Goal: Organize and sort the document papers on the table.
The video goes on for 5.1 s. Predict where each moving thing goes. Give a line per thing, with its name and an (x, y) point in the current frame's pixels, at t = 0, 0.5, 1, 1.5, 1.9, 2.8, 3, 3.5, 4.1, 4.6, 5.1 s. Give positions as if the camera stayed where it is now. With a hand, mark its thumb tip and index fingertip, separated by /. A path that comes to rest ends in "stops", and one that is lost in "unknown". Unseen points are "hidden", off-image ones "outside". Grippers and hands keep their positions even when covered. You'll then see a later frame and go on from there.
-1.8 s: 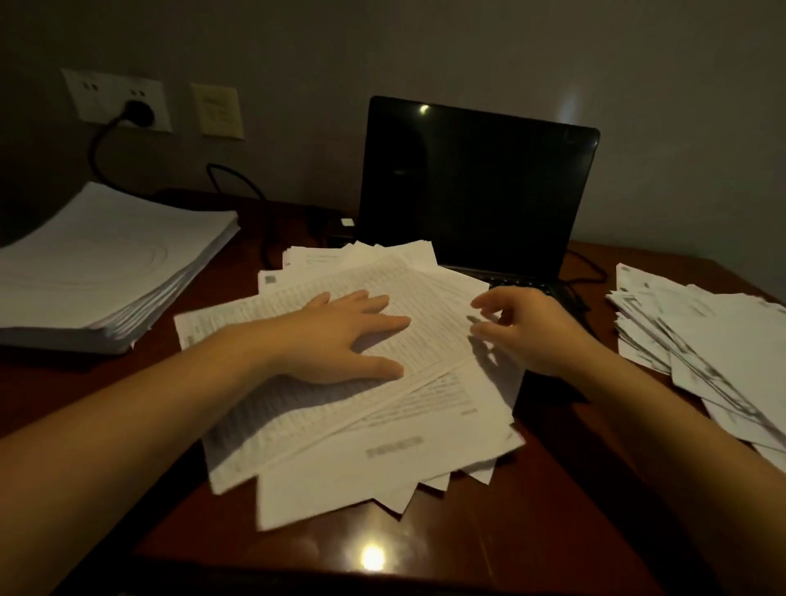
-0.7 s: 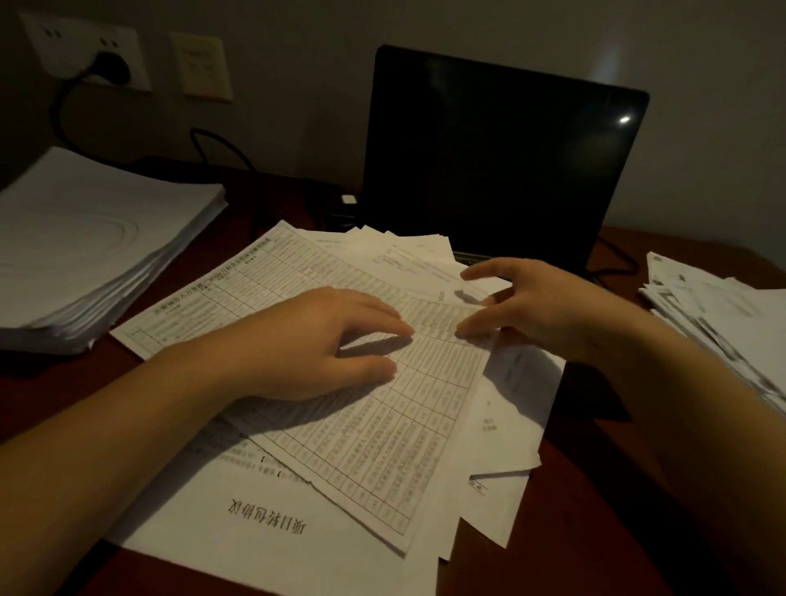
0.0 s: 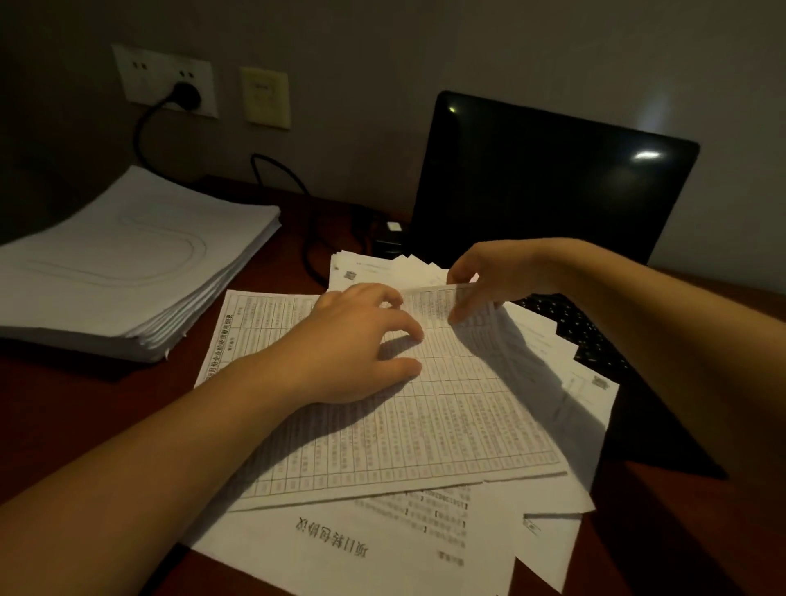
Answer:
sheaf of papers with printed table on top: (375, 399) (390, 407) (417, 409) (447, 389) (468, 305) (519, 230) (522, 233) (525, 197) (517, 237) (486, 229) (483, 265)
left hand: (426, 360)/(429, 328) (404, 309)/(399, 294) (404, 330)/(396, 300) (381, 265)/(361, 217) (371, 286)/(385, 284) (388, 168)/(338, 93) (445, 194)/(430, 201) (426, 188)/(419, 193) (439, 276)/(437, 254) (430, 266)/(440, 263) (398, 234)/(397, 213)
right hand: (449, 319)/(446, 305) (459, 323)/(461, 315) (450, 298)/(446, 281) (527, 309)/(515, 296) (585, 254)/(576, 246) (571, 277)/(555, 269) (583, 276)/(573, 252) (590, 271)/(574, 265) (574, 280)/(587, 249) (503, 223)/(513, 82) (493, 161)/(483, 150)

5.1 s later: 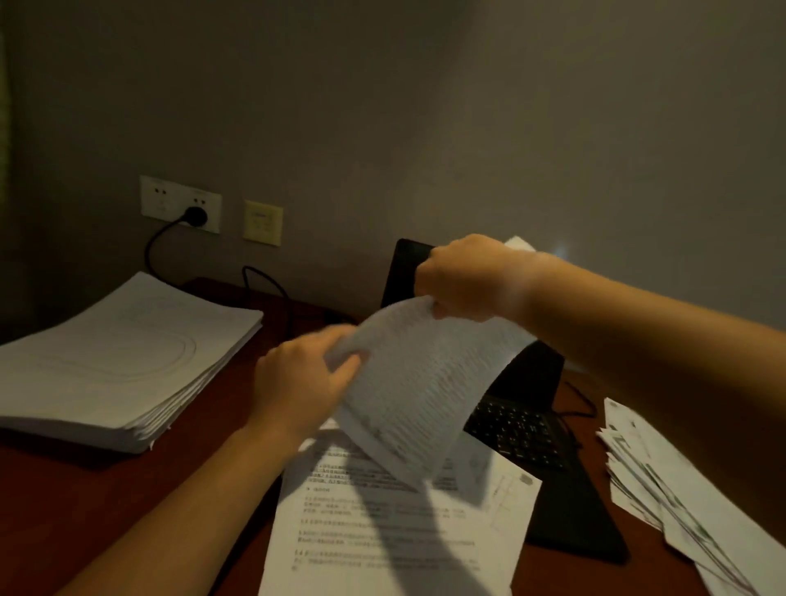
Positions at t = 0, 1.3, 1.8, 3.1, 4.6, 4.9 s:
sheaf of papers with printed table on top: (424, 375) (445, 337) (436, 338) (117, 349) (176, 367) (176, 367)
sheaf of papers with paragraphs of text: (387, 516) (387, 516) (387, 516) (387, 516) (393, 486) (399, 496)
left hand: (361, 348)/(361, 332) (392, 380)/(391, 363) (386, 372)/(385, 360) (58, 333)/(78, 288) (420, 516)/(424, 452) outside/(490, 525)
right hand: (429, 302)/(423, 292) (478, 380)/(501, 371) (458, 387)/(471, 366) (173, 372)/(205, 333) (494, 570)/(491, 492) (486, 589)/(493, 491)

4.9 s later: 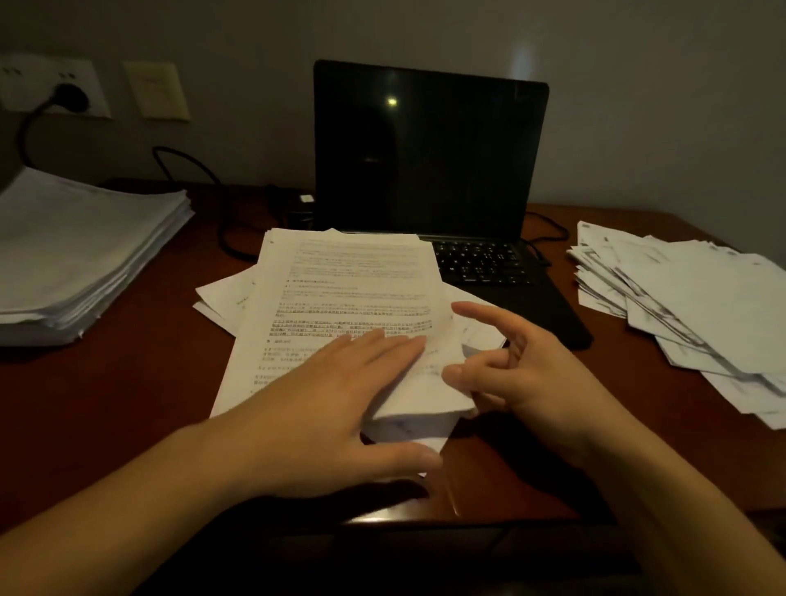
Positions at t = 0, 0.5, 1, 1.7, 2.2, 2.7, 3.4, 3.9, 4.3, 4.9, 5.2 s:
sheaf of papers with paragraphs of text: (344, 320) (336, 322) (344, 320) (338, 321) (339, 318) (340, 317) (339, 317) (351, 319) (357, 343) (346, 357) (334, 348)
left hand: (438, 442)/(441, 326) (350, 343)/(406, 300) (348, 343)/(394, 296) (356, 345)/(400, 306) (371, 354)/(381, 287) (390, 378)/(394, 322) (365, 348)/(384, 279) (366, 340)/(329, 224) (395, 371)/(414, 323) (405, 383)/(413, 326) (432, 368)/(417, 308)
right hand: (442, 380)/(447, 302) (448, 365)/(456, 296) (449, 350)/(461, 298) (448, 363)/(462, 305) (427, 343)/(459, 280) (420, 340)/(450, 282) (439, 338)/(459, 273) (485, 316)/(492, 278) (466, 397)/(468, 300) (469, 313)/(488, 254) (446, 347)/(490, 252)

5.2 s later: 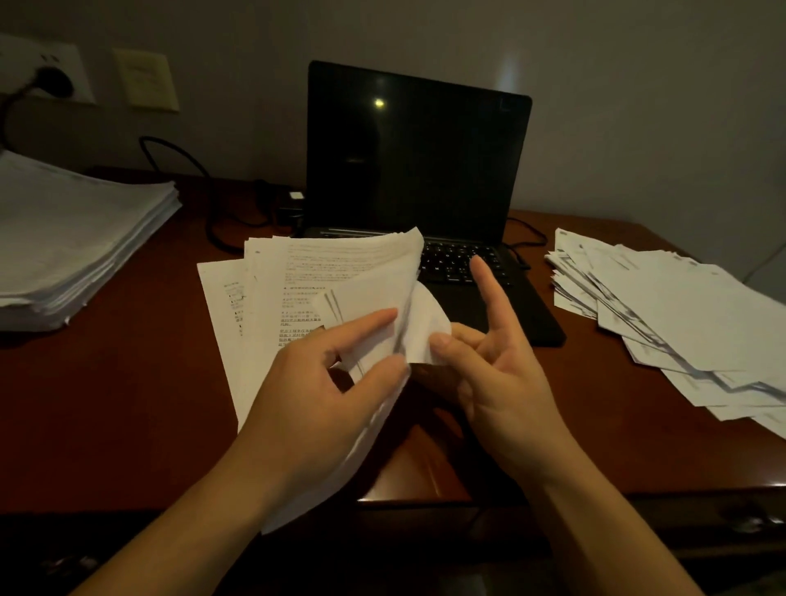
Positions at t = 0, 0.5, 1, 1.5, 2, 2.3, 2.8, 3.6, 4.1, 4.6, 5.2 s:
sheaf of papers with paragraphs of text: (325, 338) (318, 310) (326, 267) hidden hidden hidden hidden outside outside (55, 207) (55, 207)
left hand: (418, 357)/(405, 302) (400, 386)/(355, 257) (285, 288)/(276, 249) (284, 193)/(286, 173) (273, 172)/(289, 164) (288, 231)/(284, 178) (143, 193)/(129, 97) outside outside (190, 214)/(175, 162) (532, 274)/(523, 235)
right hand: (431, 340)/(473, 253) (421, 278)/(453, 256) (444, 293)/(435, 261) (483, 230)/(485, 203) (451, 235)/(469, 203) (446, 259)/(460, 224) (331, 196)/(331, 161) (95, 223)/(110, 182) (72, 240)/(105, 225) (266, 231)/(287, 206) (591, 286)/(594, 272)

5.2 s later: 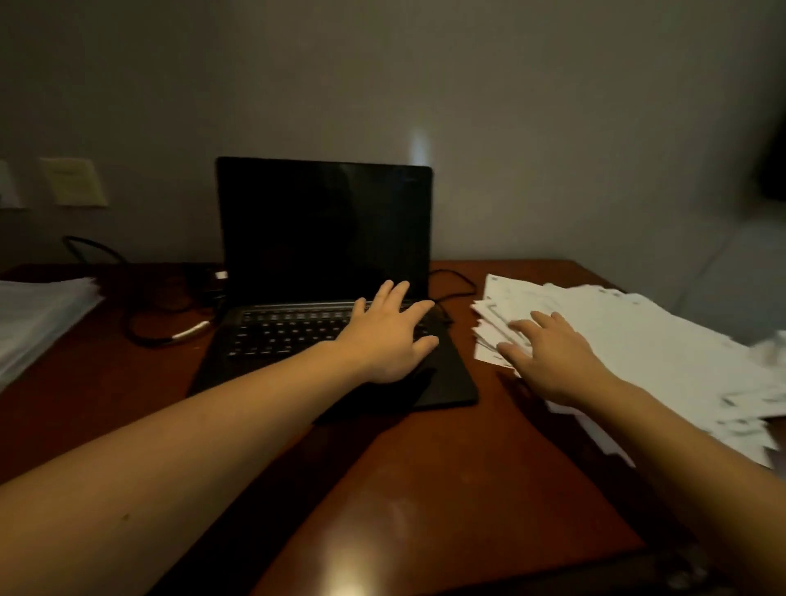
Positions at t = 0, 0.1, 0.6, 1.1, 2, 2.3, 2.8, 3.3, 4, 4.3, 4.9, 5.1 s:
sheaf of mostly blank letterhead papers: (645, 350) (645, 350) (645, 350) (662, 344) (419, 320) (274, 340) (221, 395) (210, 405) (195, 380) (161, 397) (243, 439) (234, 452)
left hand: (438, 334)/(431, 294) (478, 342)/(468, 306) (563, 342)/(539, 323) (578, 329)/(576, 328) (322, 306)/(333, 307) (158, 313)/(135, 291) (278, 443)/(295, 375) (272, 437)/(288, 370) (263, 383)/(285, 373) (249, 330)/(281, 355) (300, 335)/(314, 272) (310, 340)/(312, 323)
right hand: (499, 337)/(507, 320) (552, 341)/(550, 338) (617, 359)/(614, 347) (626, 358)/(610, 347) (479, 328)/(473, 314) (353, 353)/(351, 324) (371, 370)/(374, 353) (383, 407)/(395, 409) (473, 280)/(466, 282) (494, 251)/(482, 255) (353, 350)/(352, 358) (325, 356)/(330, 340)

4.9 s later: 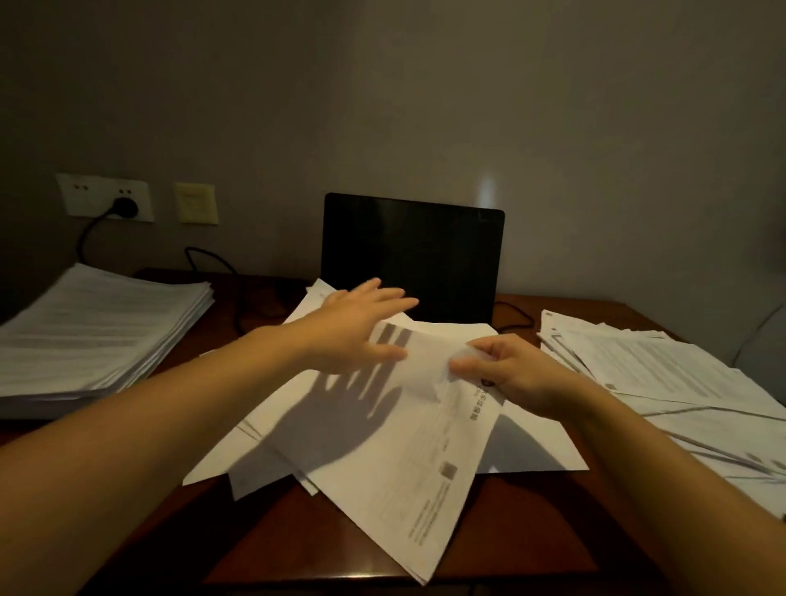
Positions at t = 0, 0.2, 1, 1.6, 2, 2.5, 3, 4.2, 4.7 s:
sheaf of mostly blank letterhead papers: (368, 424) (359, 435) (314, 421) (307, 437) (336, 365) (376, 251) (388, 262) (333, 255) (142, 309)
left hand: (407, 346)/(417, 295) (413, 351)/(408, 337) (335, 354)/(323, 345) (324, 354)/(315, 351) (312, 284)/(307, 280) (322, 207)/(295, 200) (331, 230)/(319, 220) (255, 247)/(272, 255) (54, 301)/(68, 291)
right hand: (453, 362)/(448, 369) (429, 365)/(430, 353) (401, 408)/(423, 380) (404, 406)/(433, 358) (418, 350)/(430, 339) (435, 253)/(442, 237) (426, 252)/(458, 222) (379, 262)/(382, 248) (221, 317)/(198, 304)

